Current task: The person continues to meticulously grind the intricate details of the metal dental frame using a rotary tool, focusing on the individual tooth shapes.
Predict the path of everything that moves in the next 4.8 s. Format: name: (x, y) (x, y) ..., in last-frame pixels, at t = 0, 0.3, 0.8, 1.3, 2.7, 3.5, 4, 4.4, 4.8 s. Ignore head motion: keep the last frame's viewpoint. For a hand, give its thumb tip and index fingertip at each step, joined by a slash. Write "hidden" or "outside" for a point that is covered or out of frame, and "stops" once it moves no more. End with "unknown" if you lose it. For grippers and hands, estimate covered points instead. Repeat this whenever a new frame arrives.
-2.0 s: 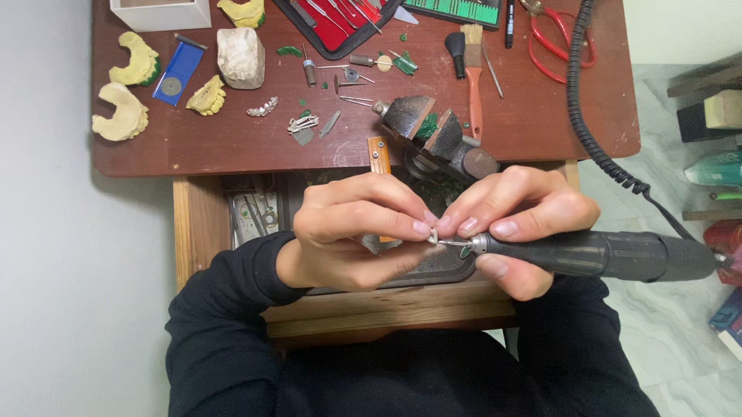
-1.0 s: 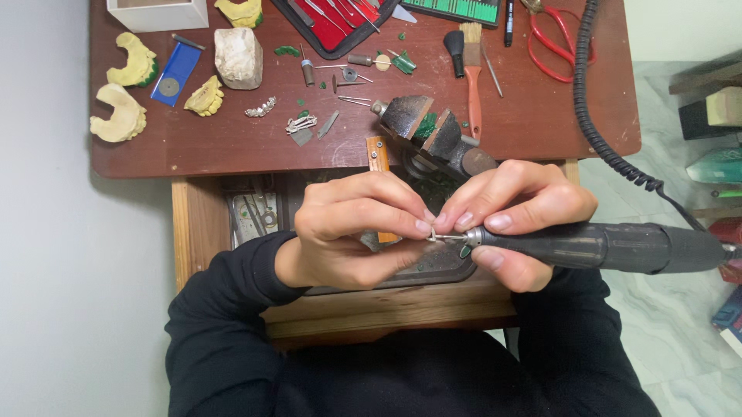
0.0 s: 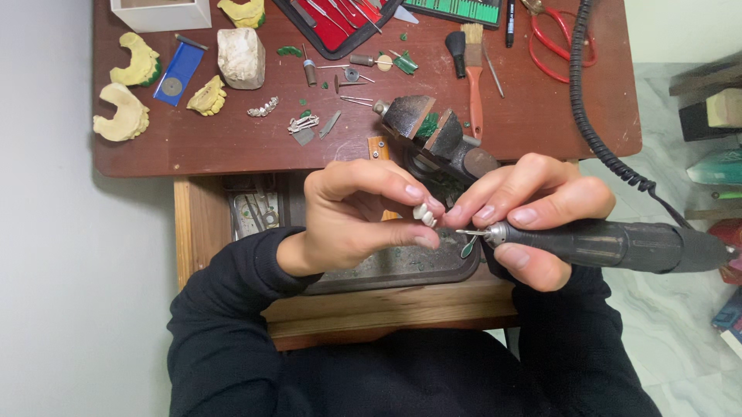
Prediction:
silver metal dental frame: (424, 215) (422, 228) (420, 241) (425, 246) (426, 244) (428, 248) (419, 240) (421, 231) (427, 222)
black rotary tool with coiled cord: (603, 246) (612, 252) (606, 263) (601, 264) (588, 257) (591, 257) (614, 253) (605, 270) (607, 266)
left hand: (431, 250)/(416, 198) (428, 259)/(411, 214) (428, 272)/(401, 232) (437, 277)/(409, 235) (442, 271)/(421, 233) (445, 270)/(427, 239) (439, 261)/(420, 212) (437, 250)/(417, 214) (435, 232)/(424, 207)
right hand: (506, 244)/(524, 223) (516, 248)/(539, 227) (509, 258)/(536, 239) (487, 262)/(512, 243) (470, 251)/(490, 235) (474, 249)/(492, 236) (514, 243)/(542, 222) (487, 262)/(514, 239) (493, 254)/(519, 232)

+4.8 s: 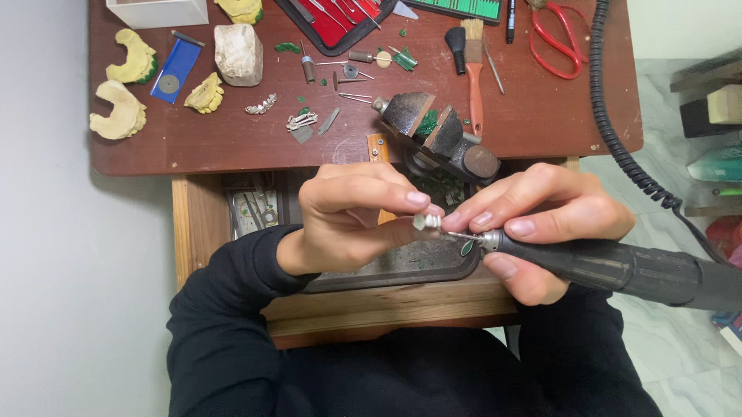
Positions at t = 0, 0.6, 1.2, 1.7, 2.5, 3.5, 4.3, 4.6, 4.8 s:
silver metal dental frame: (427, 221) (423, 205) (426, 204) (427, 206) (429, 210) (430, 217) stops
black rotary tool with coiled cord: (609, 265) (598, 235) (585, 210) (586, 212) (588, 219) stops
left hand: (435, 230)/(423, 206) (429, 220)/(417, 191) (427, 212)/(419, 185) (431, 215)/(421, 191) (431, 220)/(420, 195) (431, 226)/(425, 200) stops
right hand: (494, 253)/(520, 231) (479, 222)/(501, 201) (470, 206)/(491, 186) (465, 205)/(488, 188) (469, 212)/(488, 194) (473, 220)/(488, 198) (477, 218)/(494, 201) (473, 221)/(489, 200) (473, 220)/(488, 199)

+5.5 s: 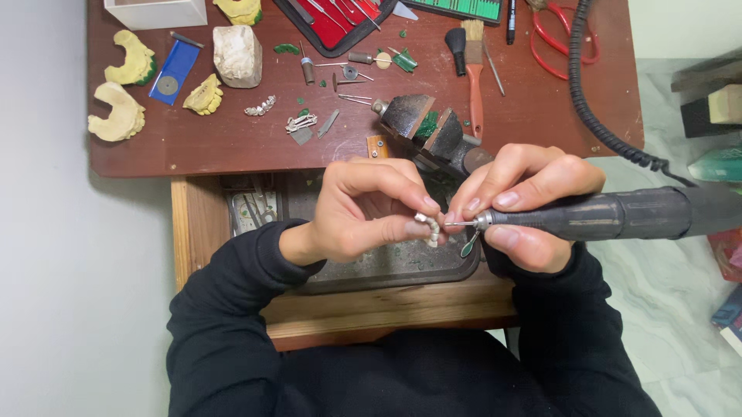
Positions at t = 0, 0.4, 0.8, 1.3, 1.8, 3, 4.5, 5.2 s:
black rotary tool with coiled cord: (605, 215) (602, 221) (597, 223) (596, 226) (594, 231) (593, 234) (587, 200) (584, 193)
right hand: (487, 225)/(505, 206) (484, 228)/(504, 204) (478, 232)/(497, 208) (482, 237)/(497, 216) (481, 235)/(498, 215) (475, 236)/(496, 216) (468, 227)/(486, 203) (478, 223)/(487, 200)

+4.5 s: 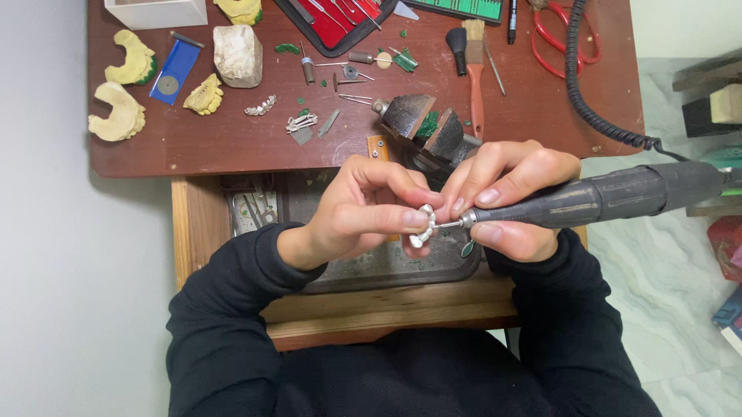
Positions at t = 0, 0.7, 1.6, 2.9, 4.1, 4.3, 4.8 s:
black rotary tool with coiled cord: (589, 200) (586, 193) (572, 174) (564, 177) (572, 184) (576, 190) (582, 197)
left hand: (422, 226)/(434, 206) (420, 225)/(431, 208) (420, 213)/(431, 197) (415, 211)/(430, 197) (424, 230)/(435, 210) (422, 235)/(432, 213) (424, 237)/(433, 214)
right hand: (469, 227)/(487, 203) (479, 223)/(488, 200) (474, 214)/(480, 190) (475, 210)/(477, 186) (485, 226)/(487, 200) (485, 229)/(487, 200) (483, 234)/(492, 208)

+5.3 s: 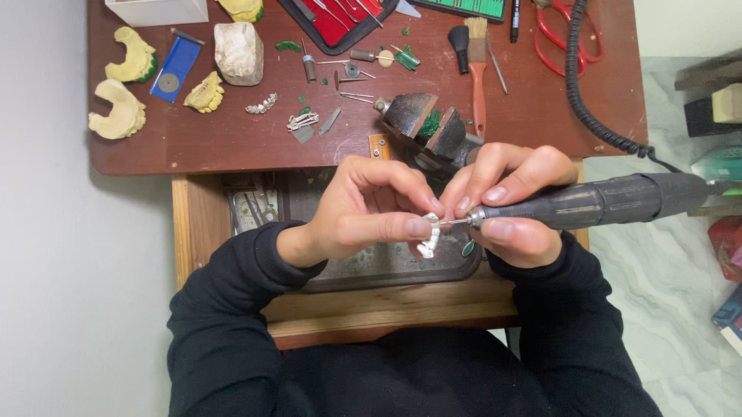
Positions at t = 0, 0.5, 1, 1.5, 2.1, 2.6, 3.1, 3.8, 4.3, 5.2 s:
silver metal dental frame: (432, 235) (435, 236) (430, 222) (433, 229) (429, 217) (432, 224) (437, 230) stops
black rotary tool with coiled cord: (588, 204) (590, 204) (611, 219) (604, 229) (607, 260) (602, 246) (603, 235) (603, 237) (602, 233) (604, 231)
left hand: (427, 233)/(436, 213) (429, 233)/(438, 213) (423, 227)/(423, 195) (427, 243)/(419, 206) (436, 224)/(408, 216) (434, 229)/(422, 212) (428, 231)/(424, 228) (425, 233)/(424, 233) stops
right hand: (485, 227)/(495, 203) (485, 227)/(495, 204) (502, 230)/(515, 207) (488, 238)/(507, 217) (488, 241)/(512, 221) (484, 237)/(504, 217) (483, 237)/(497, 216) stops

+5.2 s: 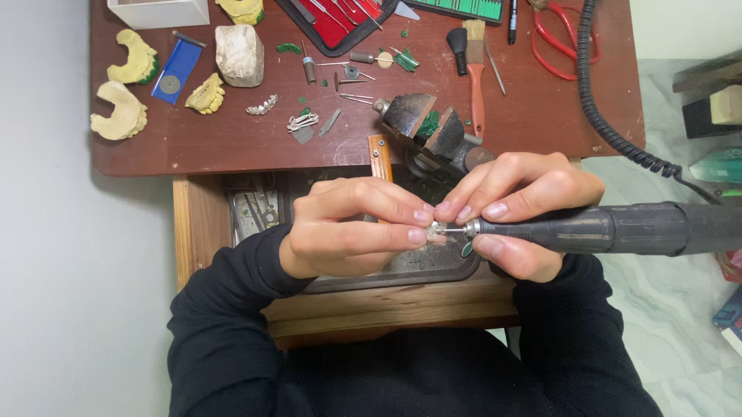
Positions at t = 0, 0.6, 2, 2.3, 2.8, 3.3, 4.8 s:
black rotary tool with coiled cord: (599, 229) (601, 225) (599, 221) (599, 222) (604, 212) (598, 218) (598, 220)
right hand: (478, 236)/(492, 219) (486, 238)/(497, 217) (475, 234)/(493, 213) (479, 239)/(489, 221) (494, 238)/(499, 215) (486, 237)/(496, 215) (471, 233)/(489, 213)

